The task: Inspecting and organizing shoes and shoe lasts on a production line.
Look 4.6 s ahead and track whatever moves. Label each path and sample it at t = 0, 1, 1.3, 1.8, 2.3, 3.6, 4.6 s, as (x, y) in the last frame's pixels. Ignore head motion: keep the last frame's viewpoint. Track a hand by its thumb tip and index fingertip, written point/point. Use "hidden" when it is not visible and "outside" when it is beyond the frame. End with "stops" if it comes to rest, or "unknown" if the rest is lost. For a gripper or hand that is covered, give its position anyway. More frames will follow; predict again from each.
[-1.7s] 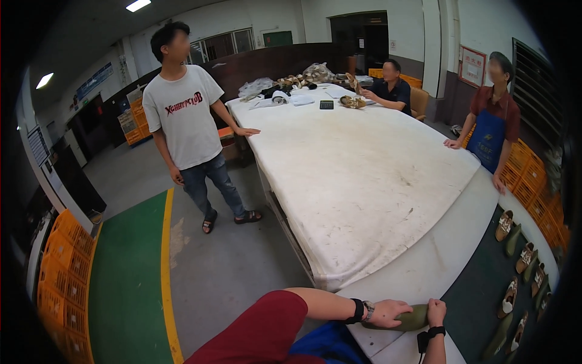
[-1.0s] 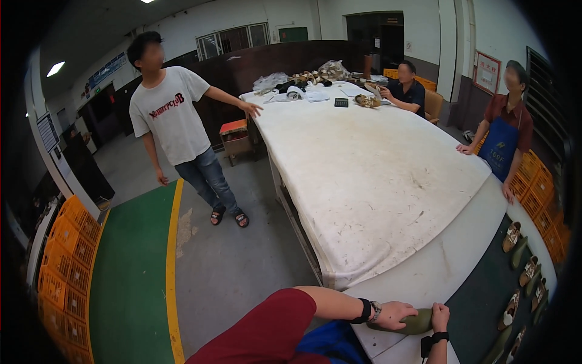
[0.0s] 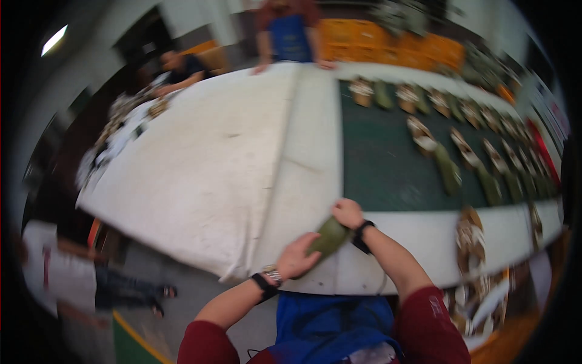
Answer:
olive green shoe last: (326, 241) (364, 208) (381, 188) (403, 161) hidden (410, 163) (417, 168)
brown and white sneaker upper: (471, 242) (471, 242) (471, 242) (471, 242) (471, 242) (471, 242) (486, 239)
left hand: (319, 253)/(318, 236) (355, 241)/(348, 217) (307, 240)/(303, 221) (263, 241)/(252, 224) unknown
right hand: (333, 208)/(335, 209) (349, 234)/(357, 215) (380, 211)/(387, 189) (406, 171)/(415, 156) unknown

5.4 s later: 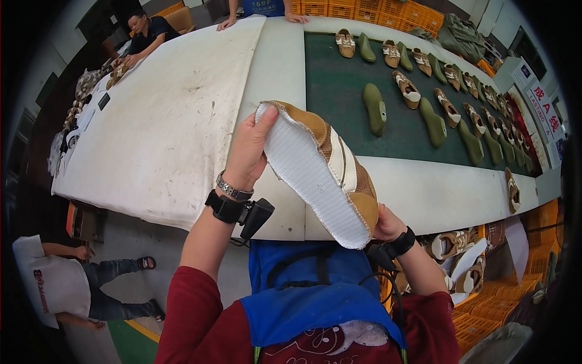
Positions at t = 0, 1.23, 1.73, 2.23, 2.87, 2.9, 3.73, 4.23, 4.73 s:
brown and white sneaker upper: (318, 173) (326, 169) (321, 189) (297, 186) (290, 225) (290, 224) (238, 213) (230, 210) (237, 211)
left hand: (272, 107)/(284, 111) (302, 187)/(308, 143) (300, 165)/(302, 159) (295, 175)/(299, 163) (285, 197)/(289, 193) (285, 197)/(291, 194) (283, 189)/(293, 198) (285, 188)/(295, 196) unknown
right hand: (381, 203)/(344, 201) (341, 176)/(334, 150) (325, 177)/(323, 158) (311, 191)/(304, 157) (321, 194)/(317, 193) (321, 193)/(316, 193) (325, 198)/(318, 199) (328, 197)/(322, 202) (333, 196)/(326, 201)

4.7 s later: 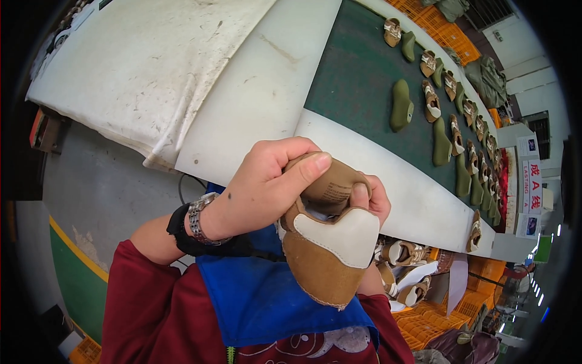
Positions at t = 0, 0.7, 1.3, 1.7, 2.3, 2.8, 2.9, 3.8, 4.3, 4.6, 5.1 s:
brown and white sneaker upper: (327, 223) (336, 174) (339, 219) (344, 225) (367, 247) (367, 253) (367, 253) (366, 255) (340, 224) (331, 195) (315, 185)
right hand: (356, 184)/(343, 186) (335, 185)/(341, 168) (328, 234)/(335, 223) (364, 200)/(358, 207) (384, 216)/(375, 222) (385, 220)/(376, 225) (385, 221)/(376, 225) (386, 222)/(378, 226) (341, 206)/(353, 194) (330, 186)/(338, 173) (310, 195)/(312, 186)

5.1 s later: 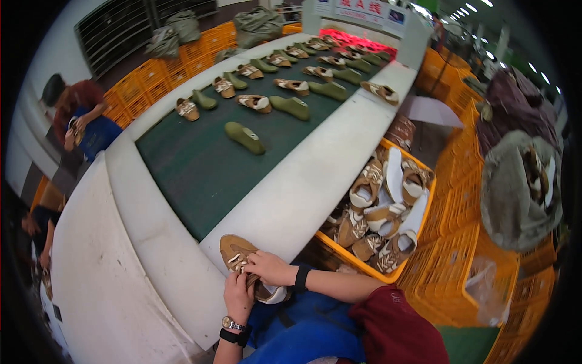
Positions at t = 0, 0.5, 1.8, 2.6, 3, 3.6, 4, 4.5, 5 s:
brown and white sneaker upper: (250, 268) (262, 254) (279, 244) (281, 245) (280, 245) (278, 244) (280, 248) (305, 249) (314, 258)
left hand: (253, 281)/(247, 275) (258, 271)/(254, 261) (280, 257)/(278, 250) (285, 262)/(282, 253) (284, 261)/(280, 253) (282, 263)/(279, 255) (277, 263)/(274, 251) (274, 234)/(273, 224) (273, 238)/(290, 244)
right hand: (258, 274)/(249, 271) (279, 267)/(270, 243) (286, 250)/(278, 239) (295, 251)/(282, 238) (293, 251)/(280, 238) (294, 252)/(279, 239) (291, 253)/(274, 236) (293, 234)/(286, 221) (300, 235)/(299, 242)

